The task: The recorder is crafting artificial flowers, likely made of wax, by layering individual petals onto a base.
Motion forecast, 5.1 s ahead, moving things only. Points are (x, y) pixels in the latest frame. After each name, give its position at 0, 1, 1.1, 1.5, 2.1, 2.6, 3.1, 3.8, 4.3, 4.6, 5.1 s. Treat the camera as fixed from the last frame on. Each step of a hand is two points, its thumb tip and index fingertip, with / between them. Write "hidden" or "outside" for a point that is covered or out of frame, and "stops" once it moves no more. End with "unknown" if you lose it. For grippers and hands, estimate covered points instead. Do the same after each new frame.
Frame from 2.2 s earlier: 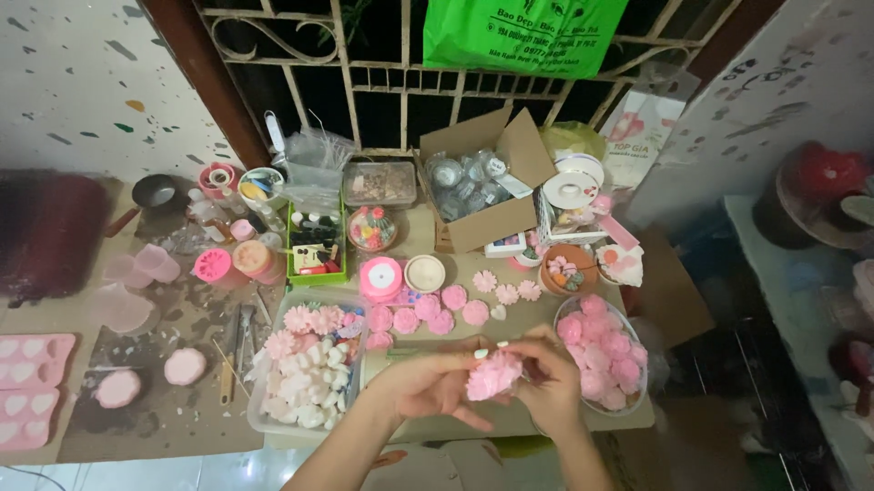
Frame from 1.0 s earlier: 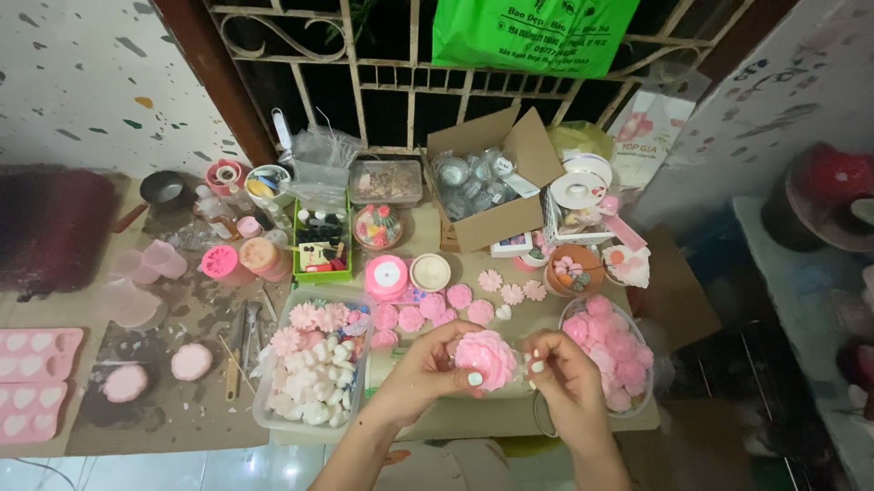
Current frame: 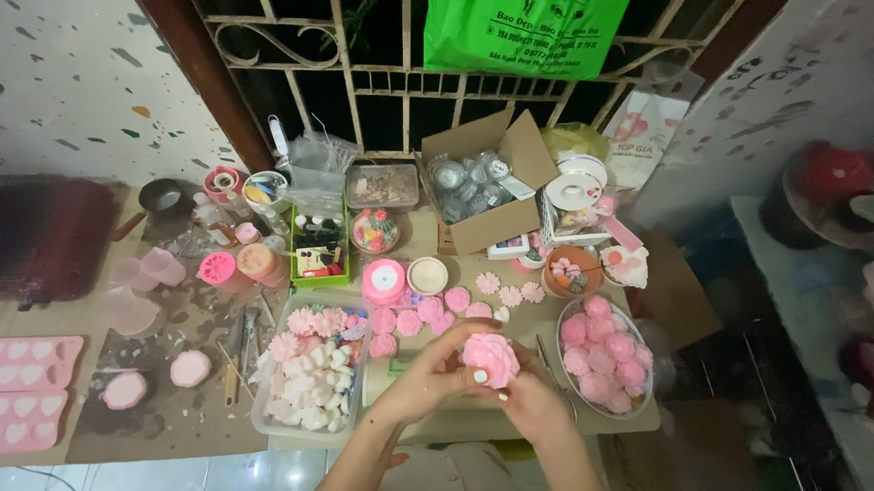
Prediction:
pink wax flower: (490, 359) (447, 325) (447, 326) (459, 336) (461, 339) (462, 342) (460, 344) (460, 345) (459, 345) (461, 350) (459, 357)
left hand: (486, 377)/(496, 334) (448, 342)/(447, 313) (448, 341)/(446, 313) (459, 358)/(457, 329) (463, 359)/(456, 326) (461, 362)/(457, 330) (459, 365)/(453, 332) (459, 365)/(453, 333) (459, 366)/(455, 333) (457, 377)/(458, 343) (456, 379)/(458, 343)
right hand: (500, 365)/(491, 346) (506, 374)/(522, 367) (513, 367)/(536, 358) (504, 344)/(506, 324) (487, 332)/(491, 326) (490, 341)/(493, 329) (489, 335)/(494, 332) (489, 331)/(491, 331) (485, 336)/(488, 333) (491, 325)/(482, 330) (489, 354)/(490, 344)

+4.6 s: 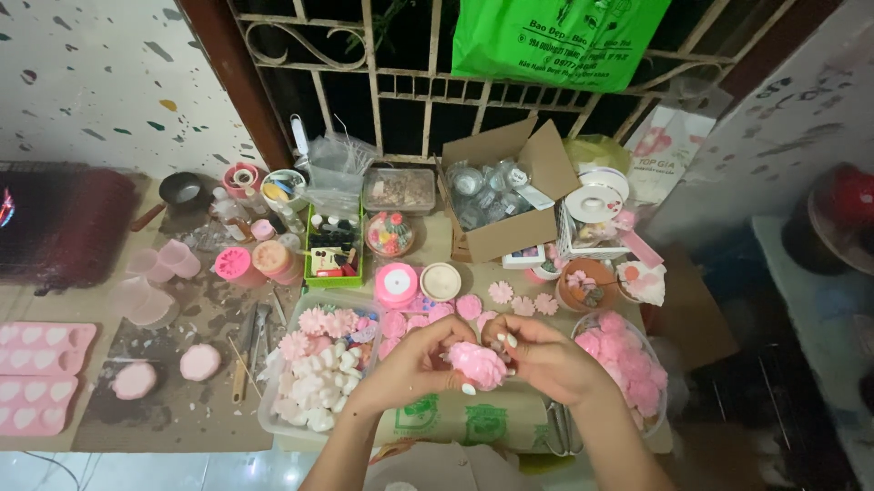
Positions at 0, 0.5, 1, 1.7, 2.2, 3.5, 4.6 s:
pink wax flower: (477, 364) (475, 371) (478, 360) (486, 346) (499, 331) (463, 332) (455, 334)
left hand: (472, 391)/(474, 357) (471, 394)/(474, 357) (475, 386)/(476, 351) (483, 372)/(482, 310) (494, 356)/(495, 293) (429, 300)/(458, 322) (433, 298)/(441, 316)
right hand: (508, 341)/(498, 345) (506, 370)/(507, 360) (491, 340)/(482, 341) (504, 337)/(490, 335) (515, 346)/(512, 330) (514, 328)/(521, 327) (490, 360)/(499, 343)

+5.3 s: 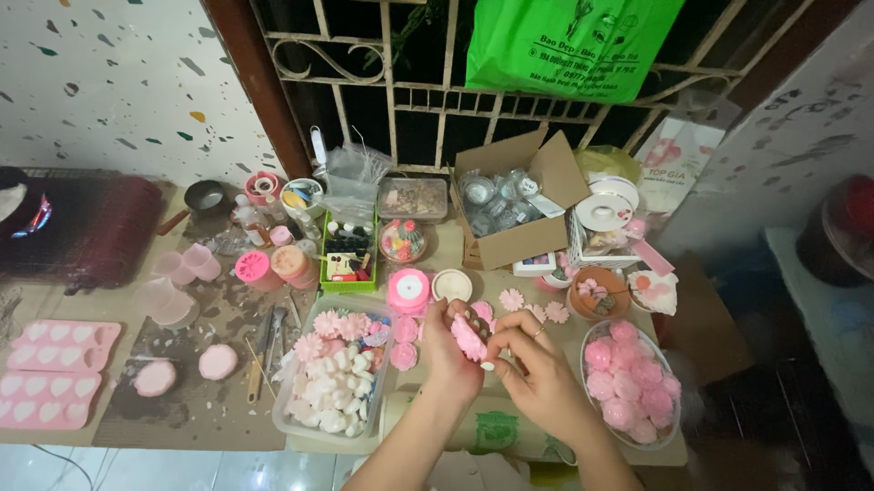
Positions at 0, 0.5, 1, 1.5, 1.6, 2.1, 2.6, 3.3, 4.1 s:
pink wax flower: (468, 338) (468, 340) (476, 346) (476, 352) (474, 350) (503, 321) (510, 365) (670, 365) (606, 332)
left hand: (444, 300)/(458, 318) (446, 300)/(457, 321) (457, 299)/(466, 325) (462, 297)/(471, 330) (456, 299)/(468, 327) (479, 307)/(499, 298) (505, 369)/(505, 343) (456, 441)/(456, 394) (445, 446)/(453, 377)
right hand: (492, 362)/(496, 355) (492, 370)/(503, 349) (509, 340)/(512, 339) (508, 354)/(512, 344) (505, 360)/(504, 348) (527, 338)/(529, 316) (501, 390)/(523, 344) (647, 373)/(678, 359) (590, 340)/(609, 323)

